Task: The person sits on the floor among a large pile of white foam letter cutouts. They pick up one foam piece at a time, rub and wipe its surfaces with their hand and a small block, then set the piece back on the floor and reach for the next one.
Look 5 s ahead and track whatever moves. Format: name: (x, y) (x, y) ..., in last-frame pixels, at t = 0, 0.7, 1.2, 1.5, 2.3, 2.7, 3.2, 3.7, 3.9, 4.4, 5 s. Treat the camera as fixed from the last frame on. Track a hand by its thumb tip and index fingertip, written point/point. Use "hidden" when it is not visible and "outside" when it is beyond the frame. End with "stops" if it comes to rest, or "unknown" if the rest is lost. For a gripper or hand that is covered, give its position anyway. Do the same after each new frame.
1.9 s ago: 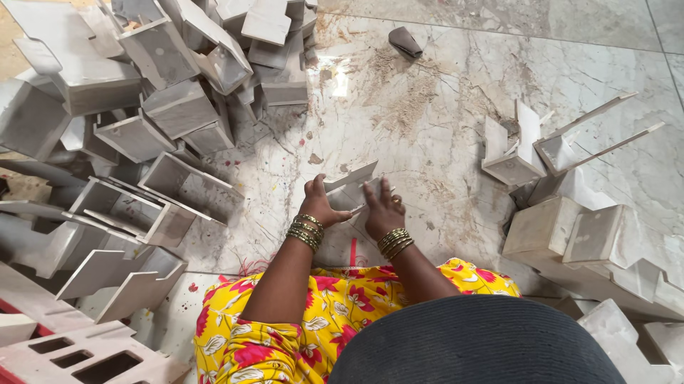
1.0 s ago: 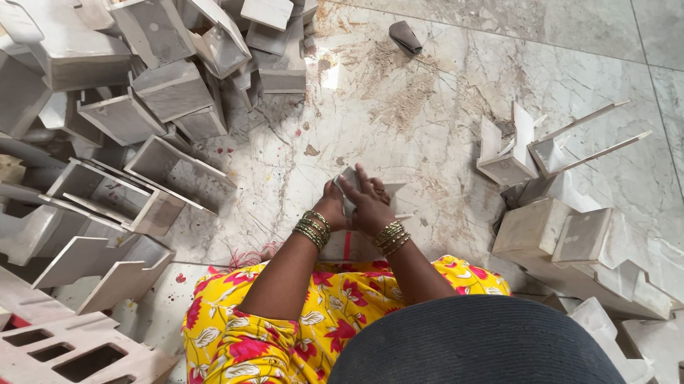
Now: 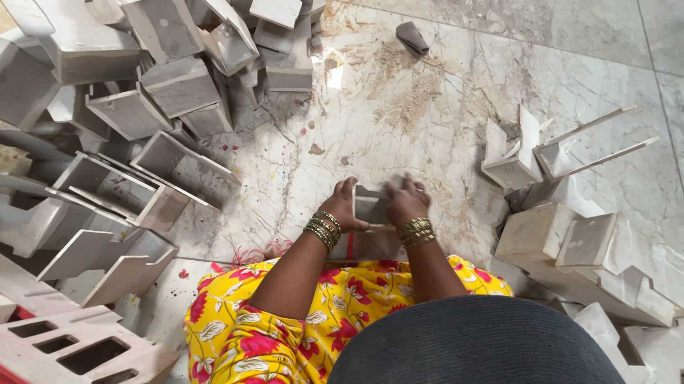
white U-shaped notched foam piece: (373, 209) (384, 192) (381, 195) (366, 190) (368, 192) (371, 193) (372, 192) (370, 196) (370, 192) (340, 195) (336, 187)
small dark grey sanding block: (394, 187) (399, 207) (395, 211) hidden hidden hidden hidden hidden hidden hidden (329, 189)
left hand: (366, 229)/(350, 176) (356, 223)/(363, 186) (349, 219)/(357, 182) (339, 198)/(333, 157) (360, 192)/(348, 171) (359, 195)/(347, 171) (360, 196)/(349, 174) (359, 199)/(349, 179) (353, 195)/(345, 177) (323, 183)/(316, 159) (319, 166)/(318, 173)
right hand: (394, 206)/(384, 186) (371, 227)/(380, 216) (381, 235)/(378, 206) (388, 217)/(378, 204) (345, 208)/(343, 181) (342, 213)/(340, 193) (343, 211)/(338, 196) (335, 208)/(336, 190) (335, 210)/(339, 195) (369, 232)/(361, 224) (328, 223)/(330, 190)

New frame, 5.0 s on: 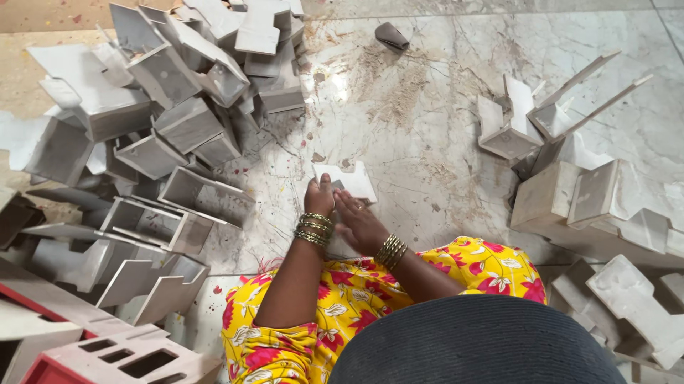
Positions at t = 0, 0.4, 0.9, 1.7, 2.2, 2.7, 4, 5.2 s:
white U-shaped notched foam piece: (346, 187) (348, 176) (381, 172) (371, 181) (386, 200) (386, 214) (357, 205) (347, 201)
small dark grey sanding block: (338, 188) (385, 162) (367, 176) (386, 174) hidden hidden hidden (368, 192)
left hand: (327, 169)/(328, 177) (329, 168)/(320, 173) (369, 214)/(353, 191) (378, 206)/(363, 173) (376, 217)/(371, 178) (383, 229)/(378, 187) (341, 172)/(336, 180) (321, 171)/(330, 177)
right hand: (342, 219)/(339, 189) (386, 173)/(389, 158) (364, 210)/(370, 178) (381, 195)/(389, 167) (397, 180)/(406, 163) (398, 202)/(390, 183) (369, 202)/(378, 169) (375, 214)/(368, 175)

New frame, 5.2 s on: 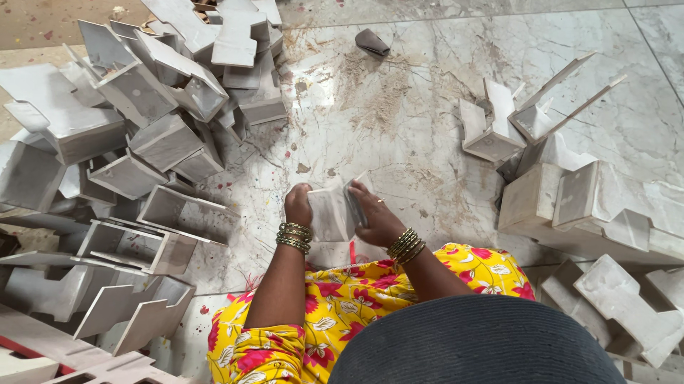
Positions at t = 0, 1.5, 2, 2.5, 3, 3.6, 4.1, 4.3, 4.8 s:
white U-shaped notched foam piece: (332, 212) (350, 185) (344, 187) (343, 186) (351, 190) (350, 192) (363, 203) (372, 204) (374, 211)
small dark grey sanding block: (354, 203) (356, 210) (394, 188) (371, 193) (393, 179) (365, 202) (386, 177) (370, 188) (399, 184)
left hand: (305, 183)/(314, 189) (351, 215)/(353, 198) (358, 222)/(344, 202) (350, 214)/(353, 207) (353, 230)/(332, 182) (341, 222)/(321, 179) (358, 229)/(336, 175) (369, 234)/(346, 180) (364, 237)/(349, 187)
right hand: (362, 226)/(353, 185) (365, 231)/(352, 204) (394, 211)/(390, 181) (377, 221)/(365, 189) (391, 198)/(389, 168) (373, 233)/(354, 205) (389, 191)/(374, 170) (376, 209)/(362, 184) (406, 199)/(394, 180)

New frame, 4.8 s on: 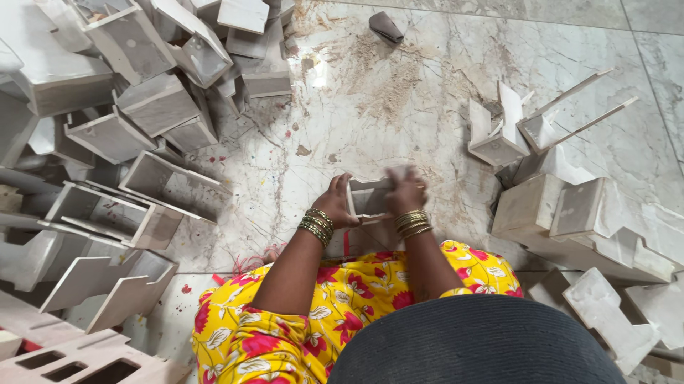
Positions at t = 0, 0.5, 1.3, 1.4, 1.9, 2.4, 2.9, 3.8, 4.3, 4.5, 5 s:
white U-shaped notched foam piece: (370, 201) (357, 189) (359, 188) (363, 188) (360, 181) (369, 181) (328, 182) (338, 189) (281, 191) (236, 185) (185, 185)
small dark grey sanding block: (397, 176) (403, 176) (373, 168) (402, 168) (369, 185) hidden hidden (372, 186) (313, 186) (290, 177) (246, 212)
left hand: (357, 226)/(347, 173) (333, 225)/(316, 171) (369, 218)/(348, 169) (364, 218)/(344, 168) (368, 211)/(350, 161) (366, 209)/(348, 159) (339, 208)/(311, 156) (342, 213)/(320, 158) (291, 189)/(240, 168) (305, 180)/(264, 156) (310, 185)/(277, 161)
right hand: (403, 192)/(392, 171) (404, 181)/(399, 164) (388, 188)/(371, 167) (400, 184)/(393, 164) (366, 209)/(359, 184) (388, 190)/(385, 158) (347, 209)/(339, 174) (352, 201)/(357, 186) (294, 202)/(309, 180) (266, 178)/(257, 170) (239, 207)/(223, 205)

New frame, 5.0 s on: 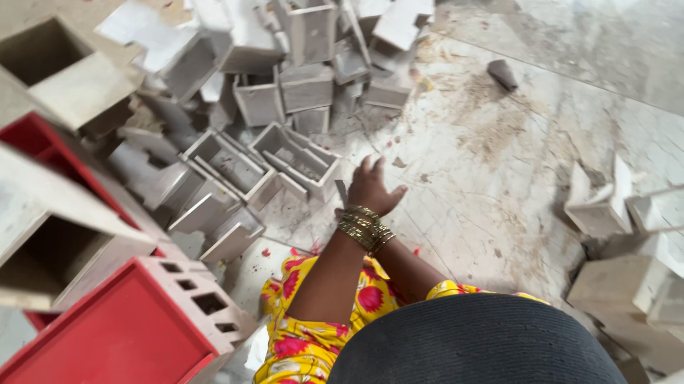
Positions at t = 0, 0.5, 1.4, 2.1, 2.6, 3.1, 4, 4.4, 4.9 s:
white U-shaped notched foam piece: (669, 299) (669, 299) (669, 299) (632, 267) (432, 197) (443, 207) (411, 221) (422, 216) (416, 216)
small dark grey sanding block: (342, 193) (451, 242) (665, 339) (599, 261) (467, 220) (467, 223) (434, 212) (419, 202) (444, 209)
left hand: (403, 188)/(378, 157) (401, 177)/(385, 147) (454, 243)/(461, 225) (480, 271)/(486, 250) (440, 233)/(409, 165) (443, 239)/(433, 175) (402, 182)/(389, 189) stops
right hand: (340, 187)/(322, 182) (351, 214)/(349, 189) (628, 325)/(646, 310) (580, 258)/(580, 251) (455, 225)/(453, 202) (458, 243)/(454, 218) (431, 223)/(430, 200) (410, 241)/(416, 206) (429, 211)/(447, 198)

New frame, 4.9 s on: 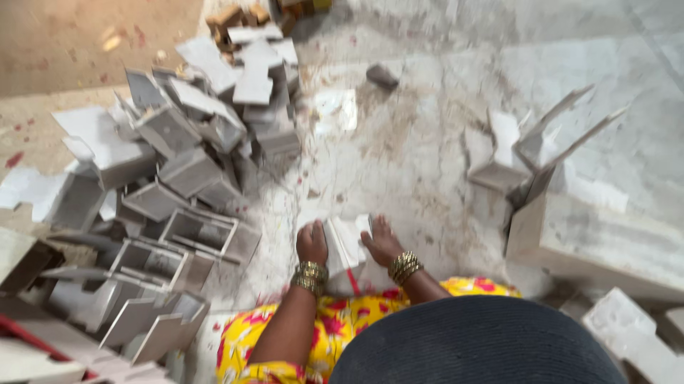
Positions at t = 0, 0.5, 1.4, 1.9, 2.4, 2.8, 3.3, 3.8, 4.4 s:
small dark grey sanding block: (373, 224) (356, 233) (379, 226) (361, 242) (368, 243) (372, 231) (374, 235) (366, 221) (373, 223)
left hand: (319, 219)/(321, 227) (324, 228)/(327, 234) (345, 240)/(340, 243) (342, 237)/(338, 240) (345, 238)/(339, 240) (340, 240)/(333, 243) (328, 217)/(297, 215) (329, 212)/(326, 219) (336, 220)/(333, 220)
right hand: (359, 233)/(375, 213) (360, 247)/(356, 224) (396, 247)/(373, 220) (379, 257)/(355, 231) (384, 255)/(368, 221) (385, 248)/(370, 217) (384, 251)/(381, 228) (381, 237)/(365, 207) (390, 241)/(378, 205)

